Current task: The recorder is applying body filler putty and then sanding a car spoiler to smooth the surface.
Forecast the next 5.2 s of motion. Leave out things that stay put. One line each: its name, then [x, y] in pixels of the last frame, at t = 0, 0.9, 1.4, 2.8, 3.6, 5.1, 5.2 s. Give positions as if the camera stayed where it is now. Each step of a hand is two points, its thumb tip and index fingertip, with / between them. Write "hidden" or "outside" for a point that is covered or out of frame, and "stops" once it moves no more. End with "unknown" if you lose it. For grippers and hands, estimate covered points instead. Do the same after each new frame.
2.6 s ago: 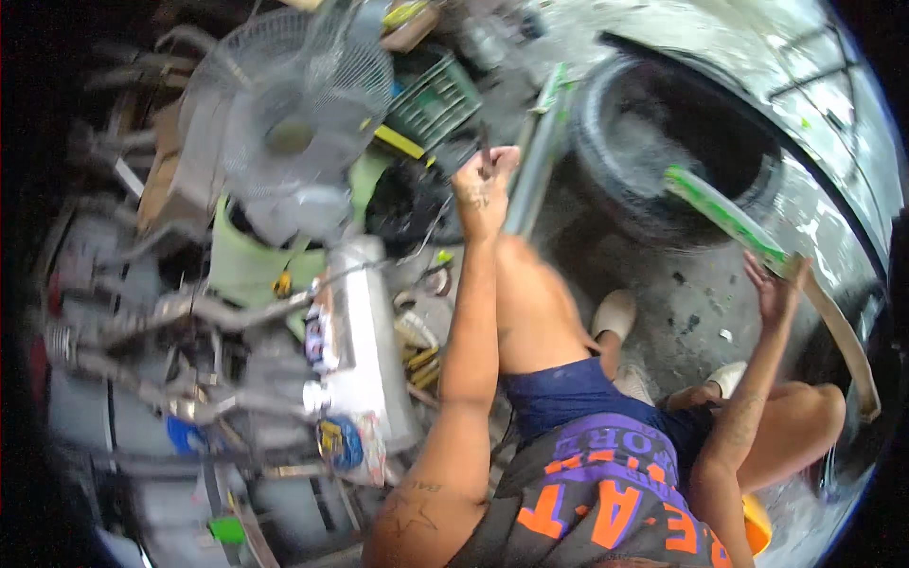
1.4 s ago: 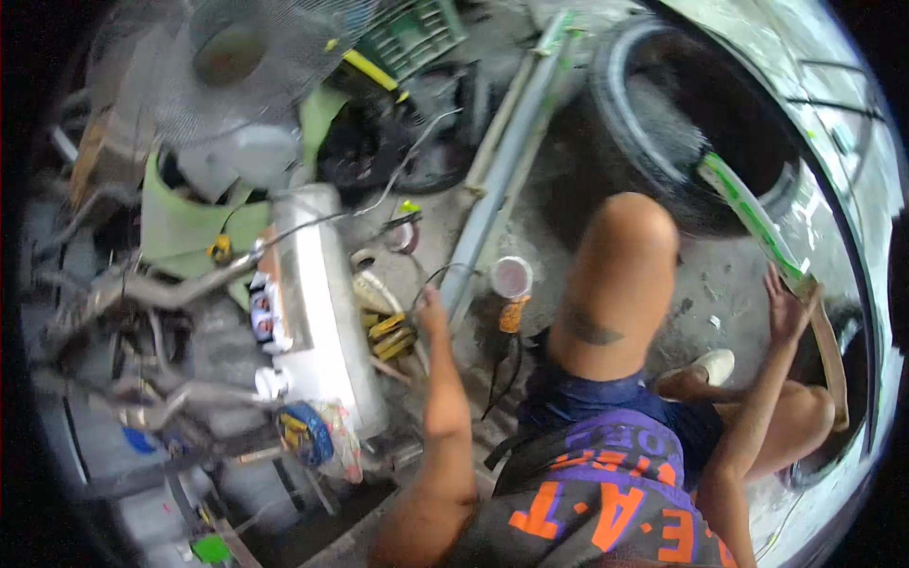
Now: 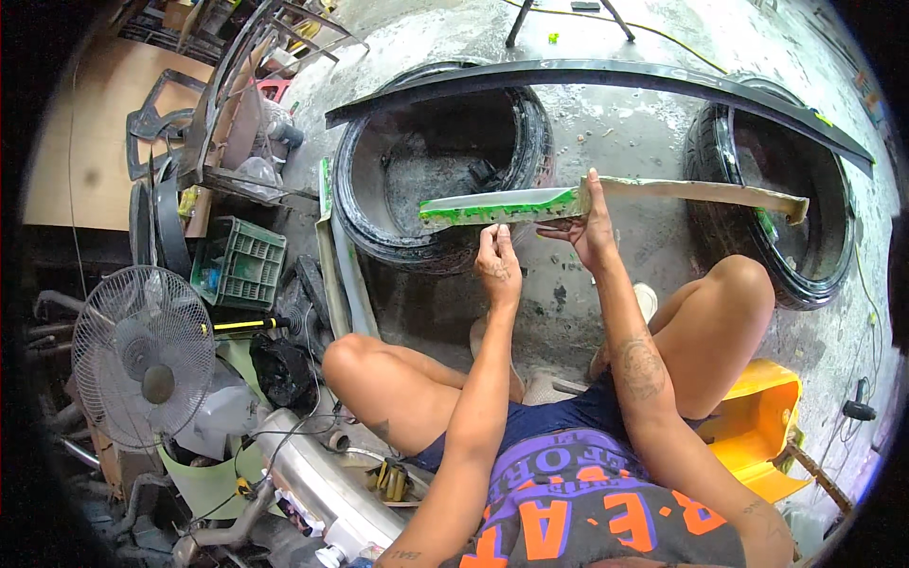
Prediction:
small metal putty blade: [503, 222] [509, 218] [511, 216] [528, 216] [535, 254] [505, 275] [499, 273]
left hand: [502, 227]/[503, 231] [509, 222]/[512, 227] [510, 222]/[511, 226] [527, 219]/[527, 229] [532, 263]/[538, 264] [504, 290]/[515, 291] [499, 286]/[509, 286]
right hand: [599, 173]/[549, 191] [601, 172]/[550, 191] [600, 173]/[552, 192] [599, 173]/[552, 190] [603, 193]/[568, 203] [541, 245]/[539, 250] [537, 246]/[532, 254]

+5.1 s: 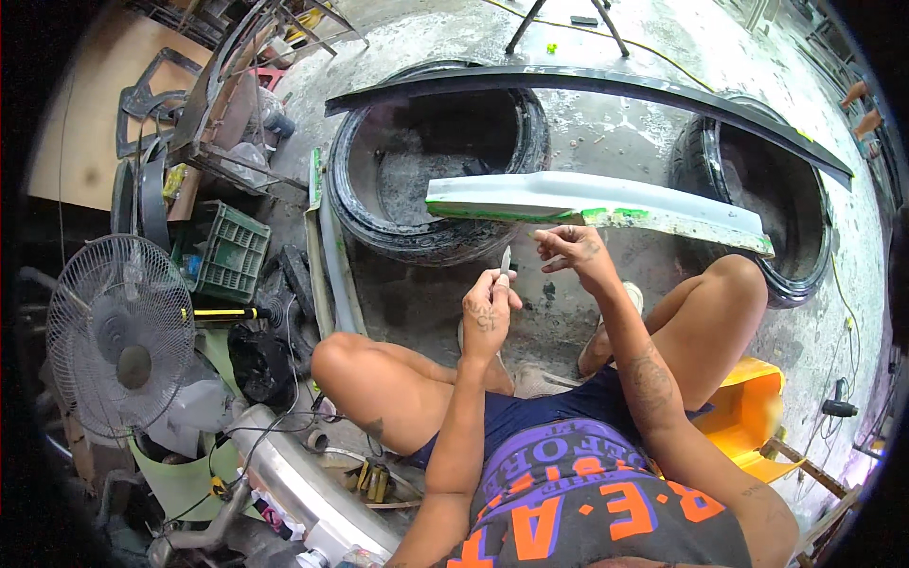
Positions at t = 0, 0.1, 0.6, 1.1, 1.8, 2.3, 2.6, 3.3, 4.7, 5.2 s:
small metal putty blade: [506, 263] [500, 261] [493, 264] [495, 264] [516, 272] hidden hidden hidden [458, 233] [479, 222]
left hand: [505, 277]/[515, 280] [500, 273]/[509, 274] [500, 273]/[503, 274] [501, 275]/[498, 276] [527, 289]/[515, 268] [329, 390]/[336, 395] [384, 422]/[383, 434] [393, 420]/[395, 426] [463, 251]/[470, 250] [480, 228]/[488, 235]
right hand: [541, 235]/[537, 242] [537, 236]/[531, 245] [520, 254]/[519, 256] [519, 249]/[512, 254] [528, 272]/[522, 277] [533, 270]/[527, 266] [540, 286]/[537, 286] [564, 274]/[565, 278] [585, 198]/[575, 201] [601, 189]/[574, 203]

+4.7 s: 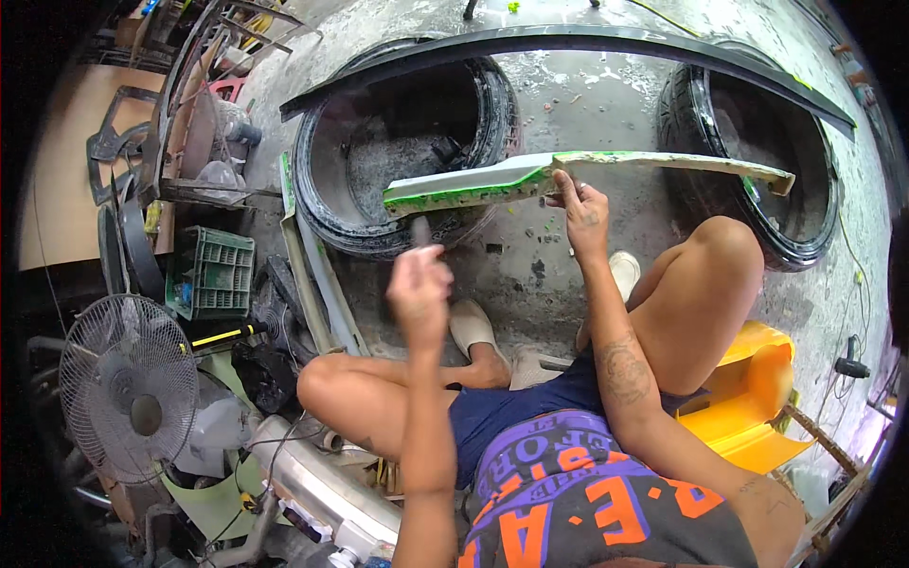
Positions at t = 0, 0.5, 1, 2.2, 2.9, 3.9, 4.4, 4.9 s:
small metal putty blade: [420, 233] [448, 212] [465, 195] [478, 195] [500, 188] [503, 188] [510, 189] [520, 183]
left hand: [428, 253]/[438, 249] [449, 219]/[460, 223] [464, 199]/[469, 208] [479, 199]/[481, 208] [501, 193]/[503, 205] [505, 196]/[509, 207] [512, 194]/[516, 203] [519, 188]/[522, 199]
right hand: [560, 172]/[551, 175] [577, 160]/[549, 178] stops

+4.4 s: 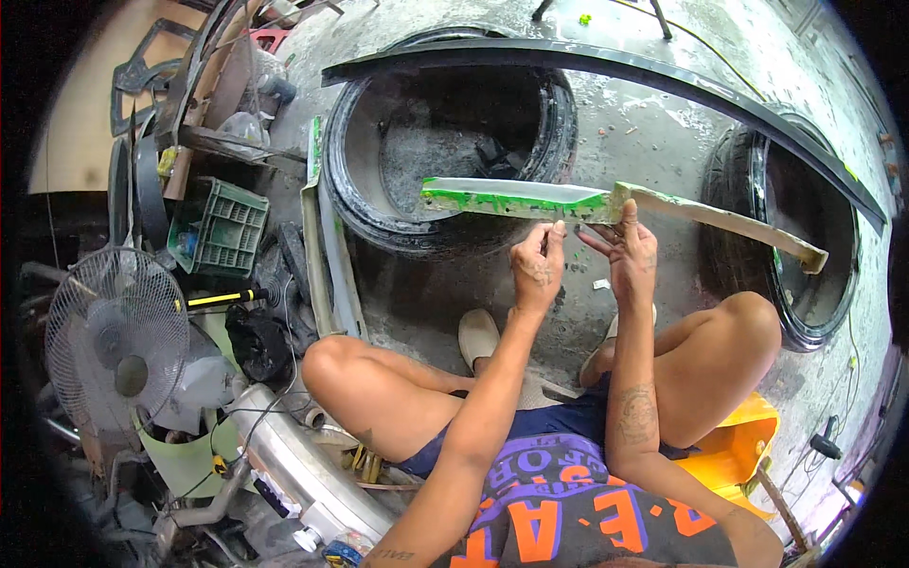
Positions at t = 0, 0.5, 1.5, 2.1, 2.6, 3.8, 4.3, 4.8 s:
grey spoiler with green patches: [616, 203] [620, 201] [634, 176] [607, 202] [616, 205] [618, 198] [609, 199] [631, 180]
small metal putty blade: [560, 217] [572, 214] hidden hidden [565, 211] [549, 224] [499, 224] [311, 403]
left hand: [561, 224]/[561, 232] [570, 220]/[570, 230] [585, 198]/[579, 212] [560, 217]/[565, 230] [562, 217]/[553, 238] [563, 225]/[562, 225] [532, 228]/[534, 234] [321, 399]/[331, 398]
right hand: [633, 203]/[602, 210] [638, 204]/[607, 209] [616, 202]/[612, 180] [574, 218]/[589, 209] [581, 216]/[589, 208] [590, 216]/[589, 207] [581, 221]/[582, 211] [623, 203]/[620, 177]

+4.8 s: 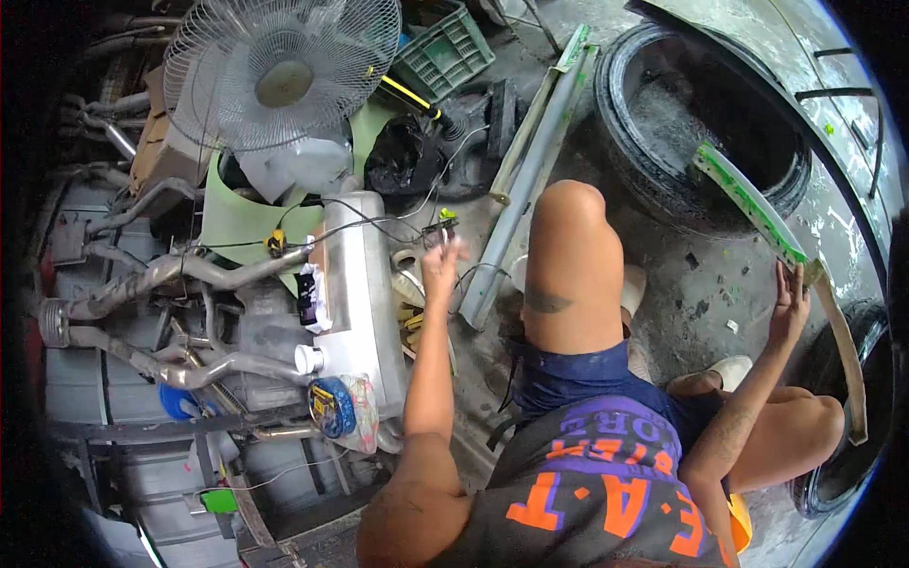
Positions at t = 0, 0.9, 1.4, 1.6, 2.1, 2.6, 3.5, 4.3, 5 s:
small metal putty blade: [443, 237] hidden hidden hidden [753, 241] [753, 241] [762, 251] [772, 258] [773, 259]
left hand: [458, 240]/[464, 247] [456, 289]/[450, 275] [672, 214]/[674, 205] [746, 245]/[742, 246] [754, 244]/[746, 254] [753, 243]/[743, 249] [762, 254]/[752, 262] [771, 261]/[760, 270] [772, 263]/[762, 277]
right hand: [792, 277]/[801, 258] [813, 281]/[797, 263] [810, 277]/[779, 260] [809, 273]/[779, 257] [808, 277]/[778, 260] stops

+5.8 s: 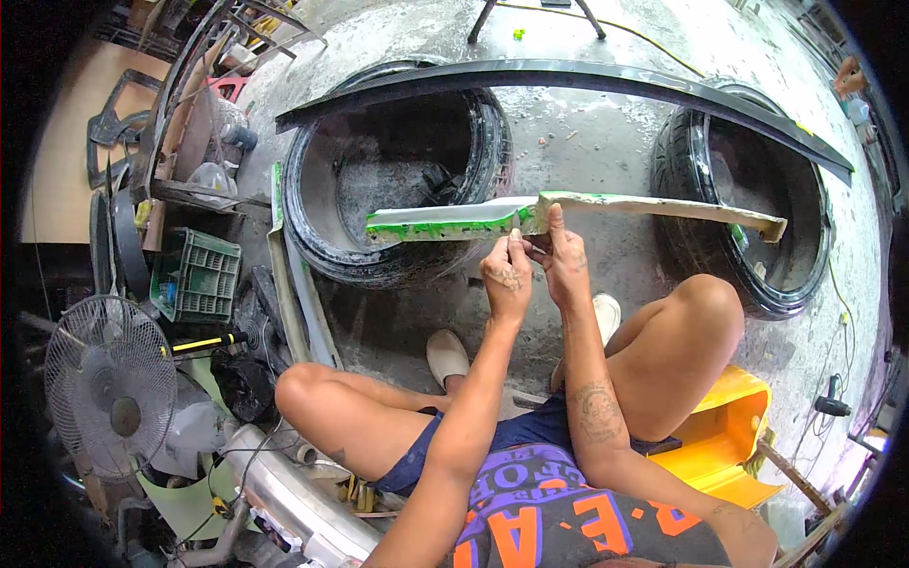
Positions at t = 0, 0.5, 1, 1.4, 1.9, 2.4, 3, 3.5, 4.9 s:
small metal putty blade: [516, 223] [527, 224] [523, 229] [520, 229] [535, 234] [528, 241] [521, 250] [498, 245] hidden
left hand: [515, 231]/[526, 248] [525, 227]/[532, 251] [523, 232]/[532, 254] [518, 230]/[529, 249] [533, 233]/[540, 254] [524, 245]/[537, 263] [523, 256]/[530, 271] [512, 247]/[511, 245] [295, 453]/[297, 446]
right hand: [560, 208]/[526, 227] [562, 210]/[530, 230] [566, 210]/[532, 220] [563, 210]/[531, 220] [562, 211]/[534, 229] [574, 207]/[539, 212] [532, 235]/[528, 225] [537, 237]/[528, 225] [564, 208]/[554, 189]

